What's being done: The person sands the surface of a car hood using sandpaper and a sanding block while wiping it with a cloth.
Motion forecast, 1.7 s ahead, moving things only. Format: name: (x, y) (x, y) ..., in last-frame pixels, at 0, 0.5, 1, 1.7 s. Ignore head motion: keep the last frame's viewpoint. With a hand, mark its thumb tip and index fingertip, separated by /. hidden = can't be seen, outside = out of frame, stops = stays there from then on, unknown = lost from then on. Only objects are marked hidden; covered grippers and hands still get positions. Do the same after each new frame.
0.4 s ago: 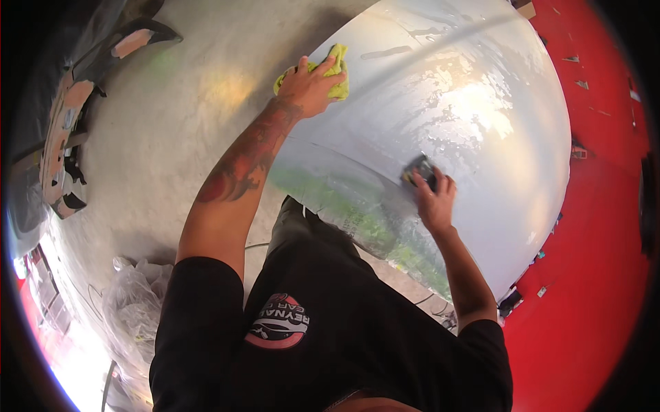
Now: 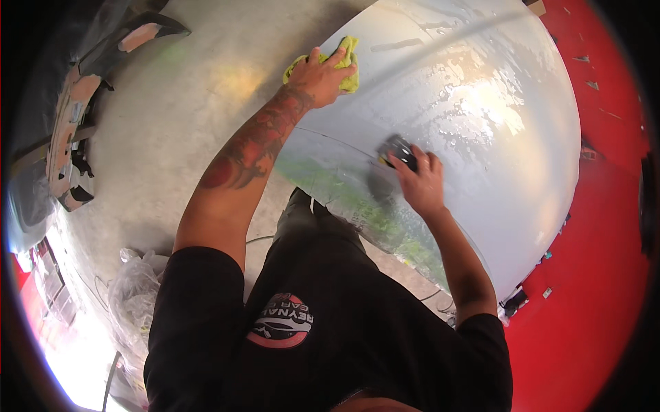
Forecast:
black sanding block with sandpaper: (397, 153) (411, 161) (356, 120) (415, 143)
left hand: (343, 92)/(355, 70) (338, 92)/(350, 68) (333, 91)/(344, 67) (326, 86)/(339, 63)
right hand: (401, 168)/(389, 153) (407, 179)/(406, 160) (351, 143)/(354, 124) (407, 157)/(411, 142)

